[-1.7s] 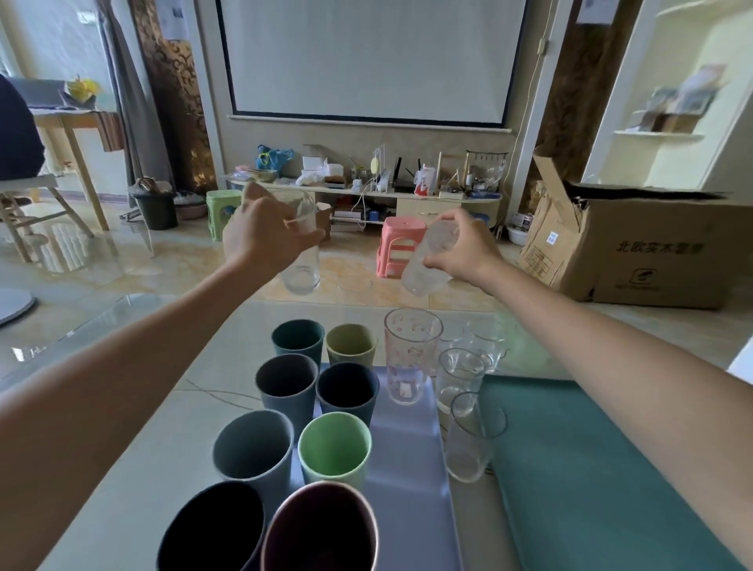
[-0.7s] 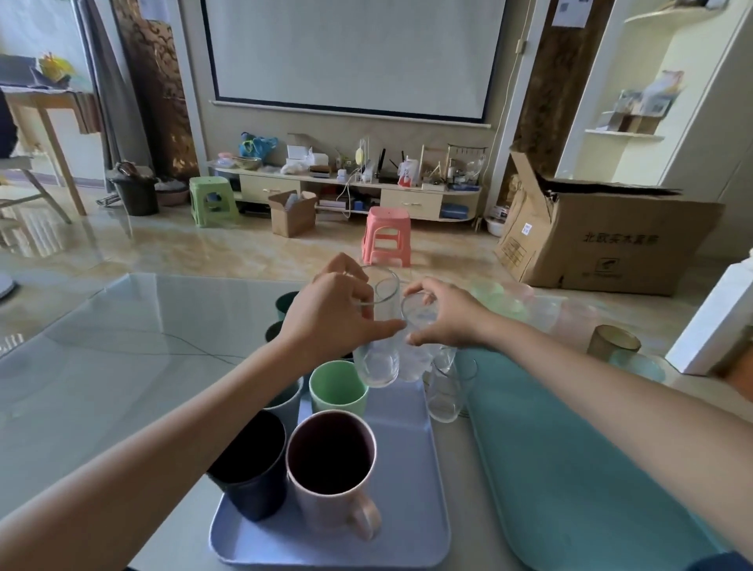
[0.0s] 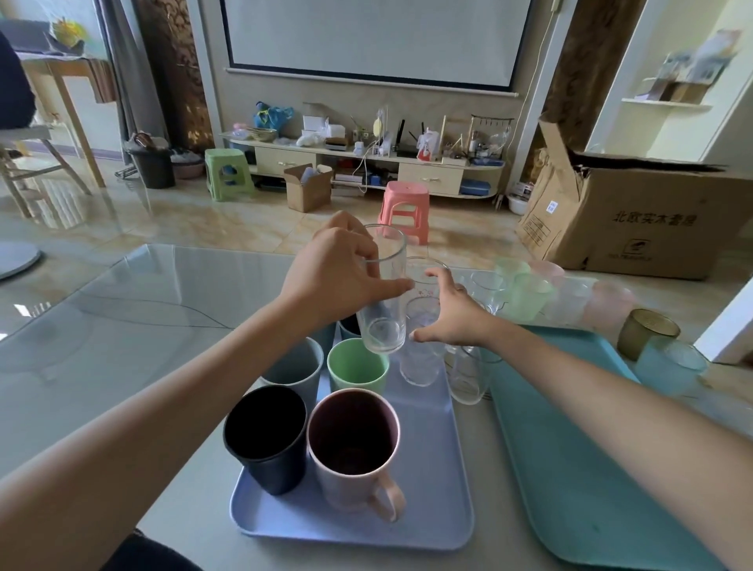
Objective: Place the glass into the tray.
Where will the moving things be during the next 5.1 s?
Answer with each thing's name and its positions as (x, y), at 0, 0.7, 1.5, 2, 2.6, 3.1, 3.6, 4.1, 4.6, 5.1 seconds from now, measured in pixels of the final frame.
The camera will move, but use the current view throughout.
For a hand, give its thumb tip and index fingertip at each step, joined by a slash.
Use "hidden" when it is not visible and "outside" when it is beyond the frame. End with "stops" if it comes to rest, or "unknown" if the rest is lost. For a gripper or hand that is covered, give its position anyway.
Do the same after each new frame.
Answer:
tall clear glass: (382, 292) (407, 292) (440, 370) (425, 372) stops
tall thin clear glass: hidden hidden hidden hidden hidden hidden hidden hidden (368, 216) (393, 245)
left hand: (412, 282)/(377, 281) (442, 291)/(402, 287) (356, 339)/(375, 334) (371, 341)/(376, 330) (374, 341)/(377, 330) (372, 340)/(376, 329) (356, 273)/(360, 267) (354, 259)/(361, 237) (357, 229)/(358, 222) (401, 244)/(399, 192)
right hand: (408, 335)/(424, 270) (403, 331)/(410, 266) (412, 390)/(443, 351) (397, 395)/(434, 357) (398, 393)/(434, 362) (403, 382)/(439, 344) (408, 259)/(425, 240) (350, 263)/(353, 231) (355, 239)/(362, 200) (381, 220)/(387, 155)

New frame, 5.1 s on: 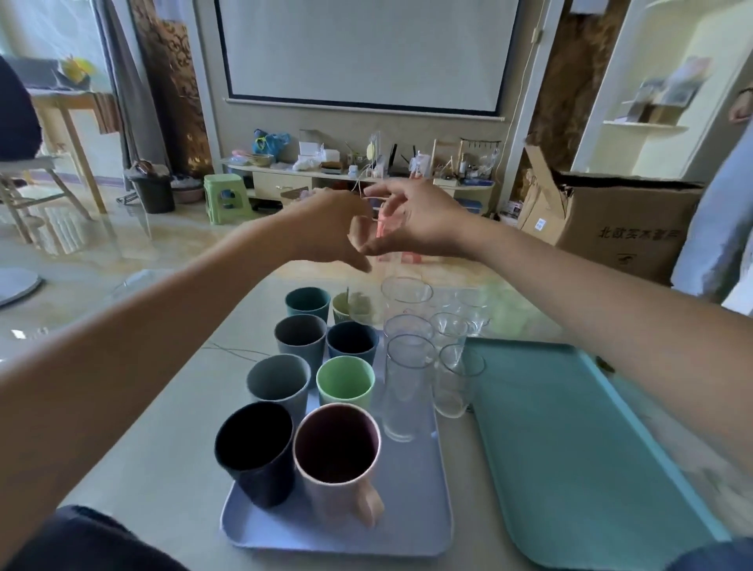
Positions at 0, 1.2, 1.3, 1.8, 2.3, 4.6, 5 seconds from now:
tall thin clear glass: (371, 268) (414, 455) (413, 456) (417, 458) (413, 458) (345, 424) (345, 424)
lavender tray: (344, 438) (344, 438) (344, 438) (344, 438) (344, 438) (300, 417) (301, 418)
left hand: (378, 268)/(377, 221) (386, 395)/(407, 349) (364, 392)/(381, 359) (340, 418)/(354, 400) (345, 405)/(352, 402) (183, 421)/(190, 421) (218, 322)/(236, 316)
right hand: (357, 248)/(363, 189) (409, 430)/(412, 341) (407, 443)/(411, 350) (403, 464)/(406, 375) (398, 463)/(404, 385) (386, 453)/(395, 477) (493, 440)/(518, 466)

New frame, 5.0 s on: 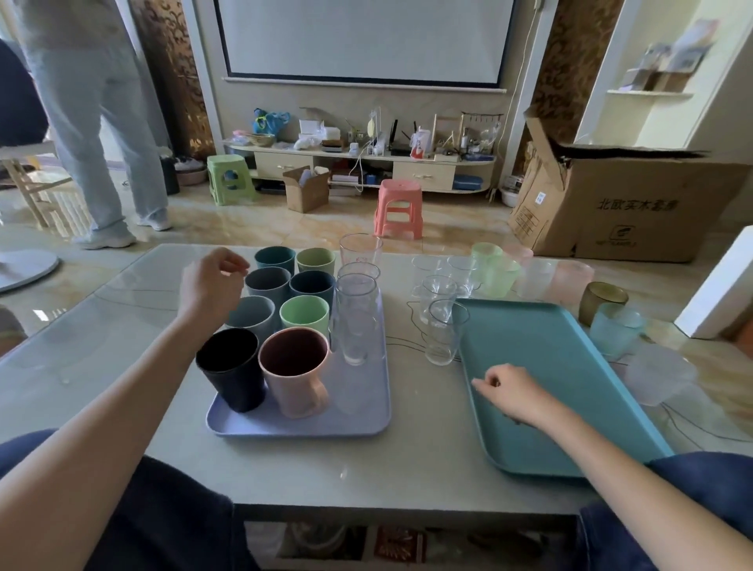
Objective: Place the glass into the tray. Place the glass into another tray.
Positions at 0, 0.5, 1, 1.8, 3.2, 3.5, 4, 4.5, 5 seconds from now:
small clear glass: (445, 331) (445, 331) (445, 331) (442, 325) (466, 291) (468, 284) stops
small clear glass: (439, 299) (439, 299) (439, 299) (439, 299) (439, 299) (439, 299) (423, 298) (469, 298) (469, 321)
left hand: (233, 278)/(248, 271) (514, 379)/(524, 374) (470, 388)/(495, 367) (468, 379)/(464, 359) (449, 349)/(447, 330) (451, 350)/(449, 333) (454, 347)/(448, 341) (450, 350)/(444, 330) (449, 350)/(444, 320)
right hand: (474, 377)/(494, 396) (563, 396)/(561, 382) (550, 400)/(552, 375) (425, 340)/(447, 306) (450, 296)/(471, 278) (451, 295)/(476, 263) (409, 297)/(430, 263) (454, 309)/(465, 266) (456, 326)/(473, 285)

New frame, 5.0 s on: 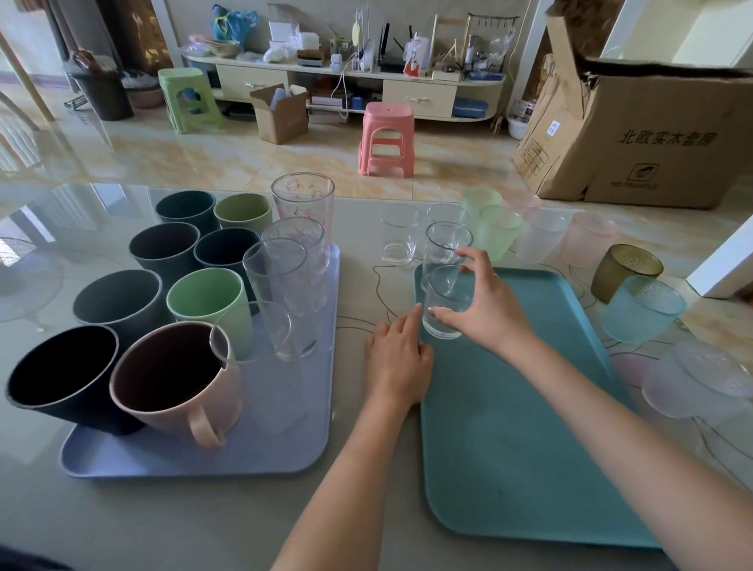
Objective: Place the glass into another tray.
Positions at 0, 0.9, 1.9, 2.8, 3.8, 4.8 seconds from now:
small clear glass: (442, 228) (442, 228) (494, 191) (461, 352) stops
small clear glass: (400, 235) (400, 235) (400, 235) (400, 235) (400, 235) (411, 192)
left hand: (419, 339)/(414, 298) (415, 331)/(416, 295) (417, 333)/(417, 298) (418, 329)/(417, 298) (407, 321)/(414, 296) (406, 315)/(418, 290)
right hand: (429, 310)/(456, 252) (488, 214)/(485, 177) (477, 204)/(504, 148) (445, 373)/(469, 287) (487, 288)/(495, 240) (400, 196)/(414, 148)

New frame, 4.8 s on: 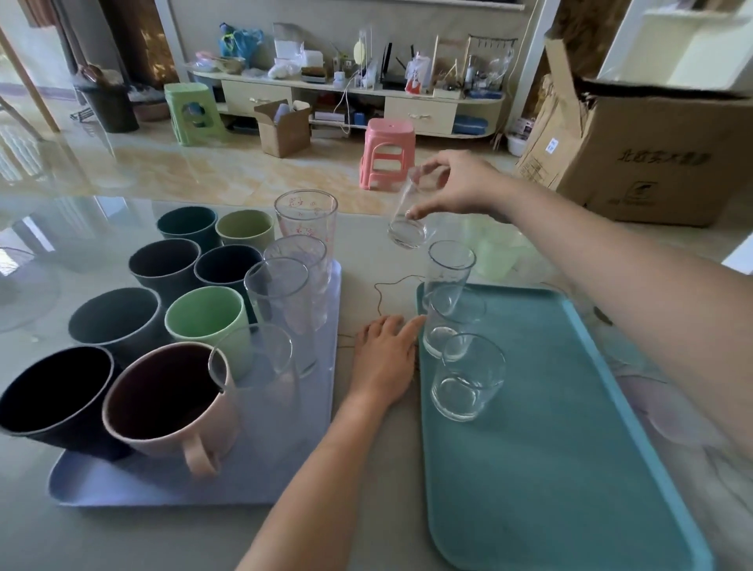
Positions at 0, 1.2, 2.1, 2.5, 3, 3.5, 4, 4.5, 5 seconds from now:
small clear glass: (414, 212) (480, 484) (477, 460) (469, 462) stops
frosted white cup: (701, 406) (701, 406) (701, 406) (696, 412) (661, 366) (509, 285) stops
frosted blue cup: (645, 332) (645, 332) (645, 332) (645, 332) (645, 332) (645, 332) (645, 332) (642, 332) (526, 325)
left hand: (407, 335)/(420, 309) (433, 448)/(423, 379) (433, 451)/(424, 381) (429, 447)/(427, 384) (418, 440)/(423, 392) (417, 363)/(409, 337) (427, 362)/(412, 345) stops
right hand: (403, 216)/(418, 169) (459, 514)/(487, 387) (462, 516)/(484, 440) (658, 402)/(721, 346) (632, 370)/(698, 319) (487, 292)/(520, 244) (616, 309)/(673, 262) (620, 325)/(669, 284) (508, 333)/(533, 279)

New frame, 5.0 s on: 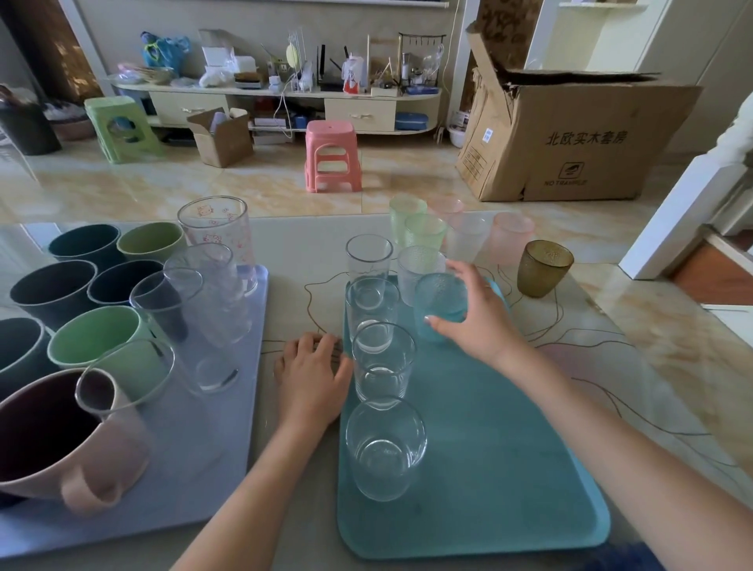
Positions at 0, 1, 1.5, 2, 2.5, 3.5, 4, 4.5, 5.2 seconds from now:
olive brown glass cup: (544, 268) (539, 268) (511, 323) (448, 362) (445, 359) stops
frosted white cup: (467, 237) (467, 237) (467, 237) (467, 237) (467, 237) (467, 237) (467, 237) (466, 233) (562, 342)
pair of frosted green cups: (416, 225) (416, 225) (416, 225) (416, 225) (416, 225) (416, 225) (416, 225) (409, 224) (315, 237)
left hand: (346, 353)/(338, 345) (347, 354)/(338, 348) (345, 352)/(336, 348) (346, 353)/(338, 345) (357, 326)/(331, 350) (323, 303)/(328, 310) (387, 184)/(387, 190) (413, 215)/(401, 214) (310, 222)/(297, 233)
right hand: (425, 317)/(445, 262) (519, 267)/(562, 246) (488, 332)/(532, 280) (429, 389)/(458, 303) (427, 385)/(454, 298) (480, 281)/(499, 255) (451, 242)/(456, 233) (459, 240)/(453, 240) (567, 365)/(571, 372)

